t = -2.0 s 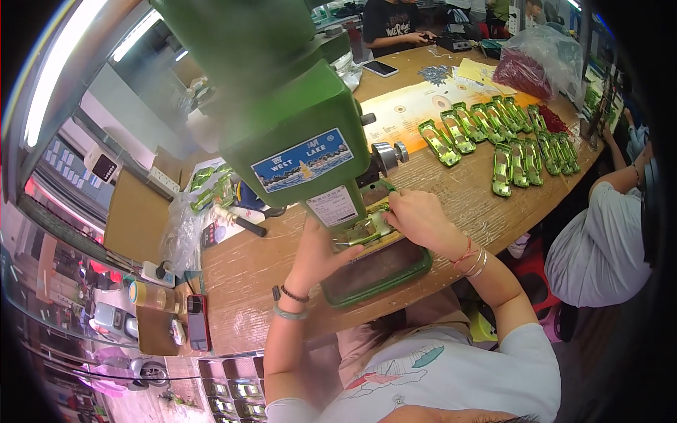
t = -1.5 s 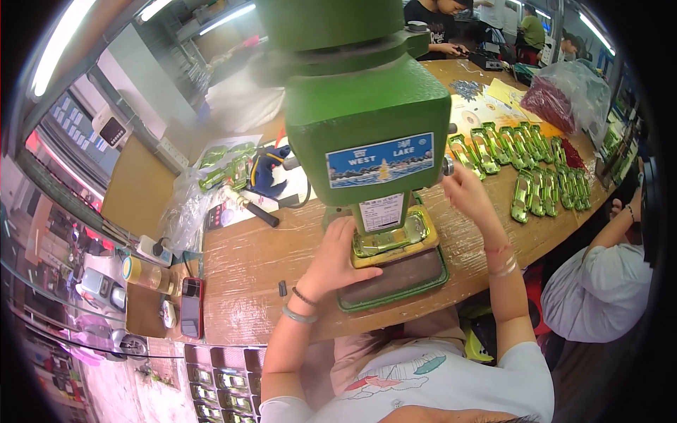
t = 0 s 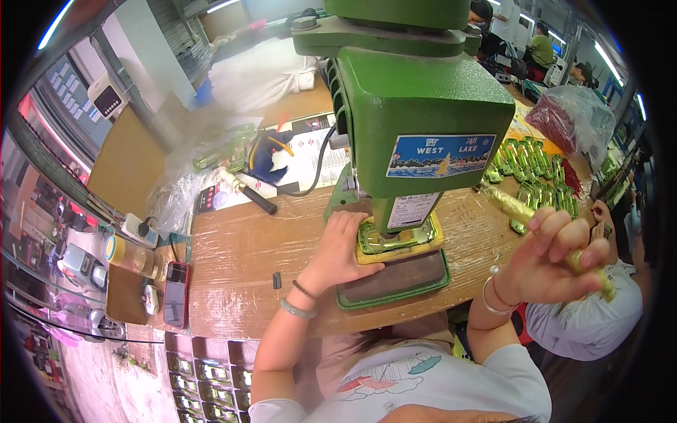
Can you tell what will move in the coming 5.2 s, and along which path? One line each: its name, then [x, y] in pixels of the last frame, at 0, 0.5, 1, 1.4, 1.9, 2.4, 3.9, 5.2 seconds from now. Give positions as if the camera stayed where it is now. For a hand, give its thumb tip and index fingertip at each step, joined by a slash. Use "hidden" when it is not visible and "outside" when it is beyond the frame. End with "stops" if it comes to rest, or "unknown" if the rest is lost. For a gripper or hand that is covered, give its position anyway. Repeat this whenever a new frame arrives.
green toy car shell: [396, 235] [389, 236] [383, 239] [384, 241] [386, 240] [385, 239] hidden hidden
yellow-wrapped press lever: [545, 233] [568, 156] [565, 174] [560, 204] [550, 232] [567, 182] hidden hidden
yellow holding jig: [401, 249] [395, 250] [390, 252] [390, 253] [391, 252] [391, 251] [384, 239] [384, 239]
left hand: [379, 263]/[368, 215] [370, 264]/[360, 218] [365, 266]/[355, 219] [367, 265]/[356, 220] [366, 266]/[357, 219] [366, 264]/[354, 214] [254, 232]/[266, 229] [193, 354]/[188, 364]
right hand: [598, 296]/[583, 257] [628, 164]/[595, 146] [627, 183]/[592, 161] [623, 240]/[596, 205] [602, 291]/[586, 250] [602, 180]/[575, 162] [506, 225]/[503, 218] [509, 237]/[506, 229]

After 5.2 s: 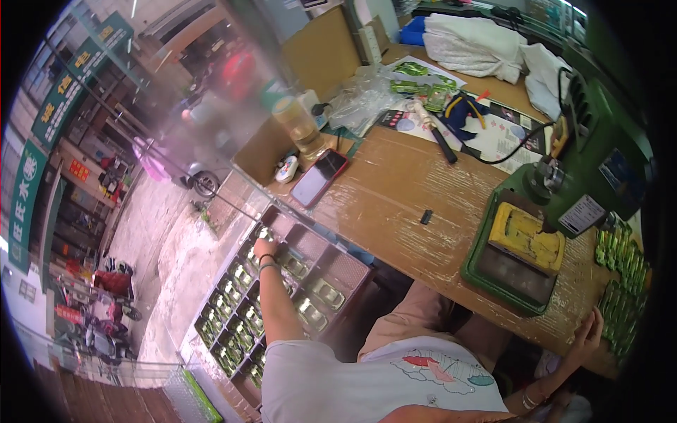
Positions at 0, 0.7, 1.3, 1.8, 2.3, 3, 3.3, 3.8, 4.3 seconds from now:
green toy car shell: [264, 236] [335, 195] [548, 229] [546, 239] [541, 234] [540, 235] [538, 236] [538, 239] [542, 240]
yellow holding jig: [526, 240] [526, 240] [526, 240] [523, 253] [522, 252] [524, 255] [524, 254] [525, 257] [531, 256]
left hand: [282, 238]/[270, 243] [302, 221]/[302, 210] [488, 221]/[491, 206] [503, 245]/[518, 214] [507, 258]/[526, 211] [503, 256]/[521, 207] [503, 254]/[522, 207] [502, 255]/[520, 209] [506, 257]/[526, 213]
right hand: [591, 319]/[593, 311] [533, 298]/[532, 292] [561, 256]/[561, 255] [555, 244]/[561, 249] [585, 199]/[580, 197] unknown

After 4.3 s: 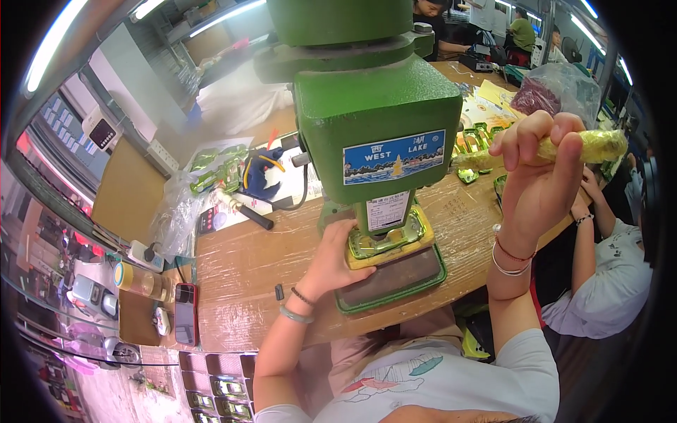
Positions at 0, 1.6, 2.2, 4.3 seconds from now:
green toy car shell: [201, 401] hidden hidden [179, 370]
left hand: [371, 268]/[358, 221] [332, 262]/[320, 225] [283, 243]/[293, 230] [184, 388]/[183, 383]
right hand: [580, 139]/[548, 132] [408, 77]/[400, 85] [414, 216]/[417, 211] [505, 225]/[502, 215]

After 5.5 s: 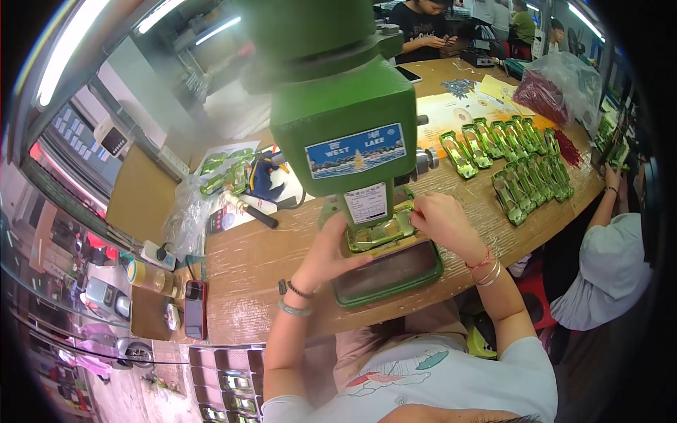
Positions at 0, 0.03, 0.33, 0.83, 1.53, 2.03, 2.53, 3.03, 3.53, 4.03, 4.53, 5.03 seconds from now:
yellow-wrapped press lever: hidden hidden hidden hidden [512, 166] [514, 174] [510, 196] [514, 186] [512, 132] [514, 170] [509, 209] [471, 67]
right hand: [415, 212]/[424, 212] [416, 213]/[425, 213] [415, 205]/[423, 206] [393, 40]/[393, 31] [585, 171]/[547, 149] [591, 186]/[556, 160] [582, 232]/[552, 200] [581, 216]/[549, 187] [574, 116]/[531, 104] [589, 187]/[550, 160] [572, 265]/[549, 224] [484, 24]/[469, 42]

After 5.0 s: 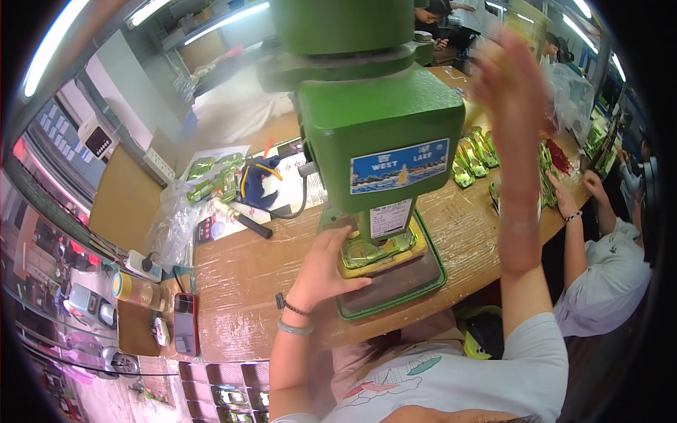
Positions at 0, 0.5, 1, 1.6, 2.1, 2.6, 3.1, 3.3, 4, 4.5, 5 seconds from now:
green toy car shell: [378, 246] [371, 243] [445, 221] [504, 203] hidden hidden hidden hidden hidden hidden hidden
green toy car shell: [232, 397] hidden hidden hidden [186, 402] [326, 269] [371, 246] [374, 245] [383, 245] stops
yellow-wrapped press lever: [495, 79] hidden hidden hidden hidden hidden hidden hidden hidden [542, 162] [540, 194]
left hand: [364, 278]/[350, 230] [275, 246]/[291, 233] [261, 245]/[273, 235] [206, 384]/[209, 392] [198, 393]/[200, 390] [313, 286]/[301, 264] [365, 267]/[354, 230] [363, 271]/[349, 227] [372, 274]/[352, 223] stops
right hand: [512, 39]/[494, 54] [415, 187]/[417, 197] [477, 211]/[473, 200] [521, 209]/[525, 199] [508, 242]/[502, 237] [448, 270]/[446, 269] [397, 232]/[408, 229] [408, 225]/[419, 222] [398, 100]/[395, 97] [611, 165]/[565, 141] [612, 231]/[571, 193]

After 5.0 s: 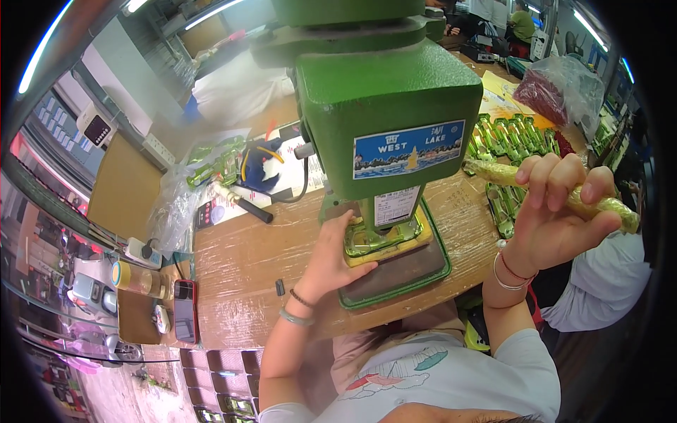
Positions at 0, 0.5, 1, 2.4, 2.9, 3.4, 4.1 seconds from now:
yellow-wrapped press lever: [551, 188] [545, 206] [539, 222] [544, 175] [550, 173] [544, 203] hidden

